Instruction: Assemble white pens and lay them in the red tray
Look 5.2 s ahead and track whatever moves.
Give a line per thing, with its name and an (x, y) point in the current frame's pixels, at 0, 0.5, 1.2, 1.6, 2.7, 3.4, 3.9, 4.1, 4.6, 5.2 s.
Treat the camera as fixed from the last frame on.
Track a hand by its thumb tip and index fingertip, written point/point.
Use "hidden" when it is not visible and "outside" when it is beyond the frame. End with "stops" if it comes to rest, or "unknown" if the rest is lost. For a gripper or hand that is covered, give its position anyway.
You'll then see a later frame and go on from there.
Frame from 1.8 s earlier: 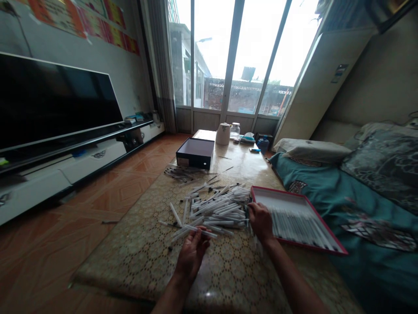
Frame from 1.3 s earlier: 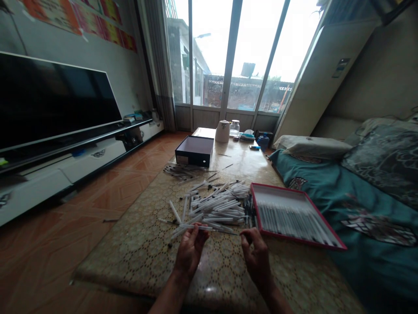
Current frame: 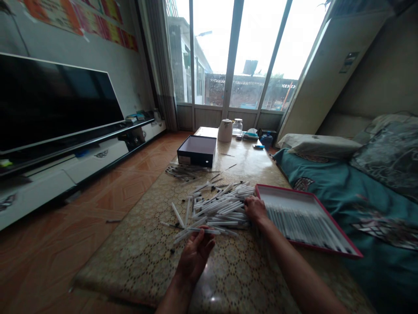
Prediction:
white pen barrel: (204, 230) (207, 231) (210, 233) (210, 234) (211, 233) (210, 234) (210, 234) (211, 235) (216, 234) (229, 225)
left hand: (204, 233)/(204, 229) (208, 233)/(208, 230) (212, 235)/(212, 231) (213, 236)/(213, 232) (212, 236)/(213, 232) (213, 236)/(214, 233) (213, 236)/(213, 233) (215, 237)/(215, 234) (220, 241)/(216, 228) (197, 195)/(201, 194)
right hand: (246, 205)/(244, 206) (239, 226)/(237, 223) (230, 242)/(229, 237) (231, 239)/(230, 239) (232, 239)/(229, 249) (234, 238)/(229, 248) (232, 238)/(228, 247) (232, 238)/(228, 242) (228, 242)/(222, 232) (234, 238)/(230, 235)

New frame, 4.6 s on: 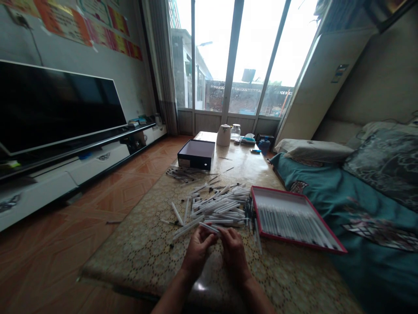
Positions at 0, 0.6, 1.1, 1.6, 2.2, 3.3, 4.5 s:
white pen barrel: (212, 229) (224, 222) (222, 225) (222, 225) (215, 229) (216, 237) (223, 247)
left hand: (215, 235)/(213, 224) (196, 195)/(199, 194) (194, 197)/(196, 196) (195, 195)/(196, 192) (198, 225)/(195, 222) (207, 238)/(210, 241) (212, 247)/(215, 254)
right hand: (223, 237)/(217, 228) (228, 234)/(225, 231) (227, 235)/(224, 230) (228, 236)/(224, 231) (224, 237)/(219, 235) (230, 242)/(226, 240) (232, 251)/(232, 262)

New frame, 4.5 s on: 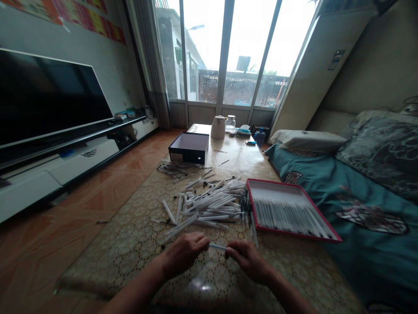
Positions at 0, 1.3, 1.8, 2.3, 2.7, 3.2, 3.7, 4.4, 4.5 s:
white pen barrel: (210, 225) (210, 225) (208, 225) (205, 230) (203, 233) (198, 237) (185, 229) stops
thin pen refill: hidden hidden hidden hidden hidden (250, 215) (222, 239) stops
left hand: (205, 248)/(208, 255) (200, 235)/(204, 233) (205, 222)/(210, 223) (205, 233)/(204, 229) (204, 229)/(199, 228) (203, 233)/(194, 219) (186, 227)/(188, 227) stops
right hand: (227, 251)/(227, 262) (239, 225)/(236, 224) (240, 228)/(237, 225) (246, 221)/(245, 217) (247, 215)/(249, 215) (253, 216)/(252, 216) (240, 250)/(236, 246) stops

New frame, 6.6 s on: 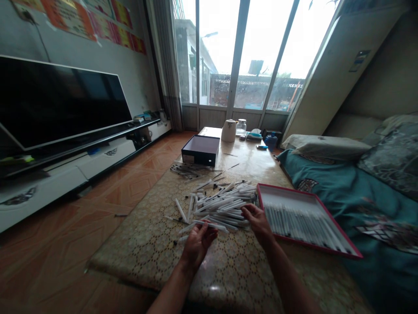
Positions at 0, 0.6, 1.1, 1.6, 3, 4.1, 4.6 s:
right hand: (243, 208)/(241, 209) (230, 232)/(230, 230) (230, 231)/(231, 228) (230, 231)/(229, 230) (231, 230)/(228, 238) stops

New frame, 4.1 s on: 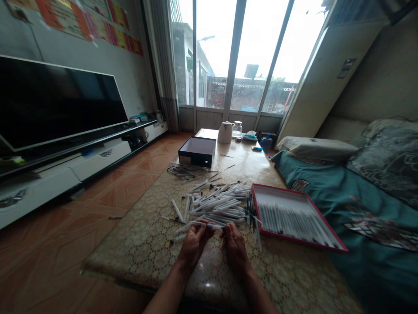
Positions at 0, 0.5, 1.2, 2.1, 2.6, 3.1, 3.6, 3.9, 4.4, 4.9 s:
white pen barrel: (208, 225) (208, 225) (210, 227) (222, 221) (224, 220) (221, 220) (216, 229) (215, 230) (218, 236) (218, 241)
left hand: (207, 225)/(206, 224) (207, 225)/(206, 224) (209, 227)/(209, 225) (197, 203)/(199, 201) (190, 194)/(192, 196) (194, 205)/(195, 202) (201, 223)/(199, 222) (205, 225)/(204, 225) (210, 236)/(211, 239) (209, 241)/(209, 246)
right hand: (227, 227)/(223, 236) (225, 228)/(223, 237) (230, 227)/(224, 225) (229, 231)/(225, 229) (229, 229)/(225, 229) (228, 233)/(224, 229) (226, 235)/(224, 235) (225, 237)/(223, 236) (229, 240)/(227, 240) (227, 243)/(229, 251)

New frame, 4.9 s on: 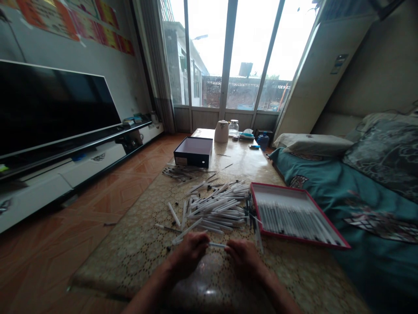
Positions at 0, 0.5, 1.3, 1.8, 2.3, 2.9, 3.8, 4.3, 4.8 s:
white pen barrel: (217, 245) (219, 240) (221, 244) (276, 209) (283, 216) hidden hidden hidden hidden
white pen barrel: hidden hidden hidden hidden hidden (210, 228) (210, 229) (207, 227) (195, 226)
thin pen refill: hidden hidden hidden hidden hidden hidden hidden (251, 211) (225, 227)
left hand: (208, 246)/(208, 252) (211, 242)/(211, 248) (212, 245)/(213, 250) (213, 234)/(214, 225) (212, 232)/(213, 228) (210, 232)/(213, 229) (218, 233)/(217, 230) (207, 224)/(207, 227) (197, 224)/(198, 224)
right hand: (227, 247)/(230, 255) (226, 241)/(231, 255) (229, 246)/(230, 254) (277, 215)/(274, 214) (285, 210)/(283, 209) (267, 201)/(268, 197) (231, 225)/(229, 227) (253, 217)/(249, 218) (239, 232)/(233, 230)

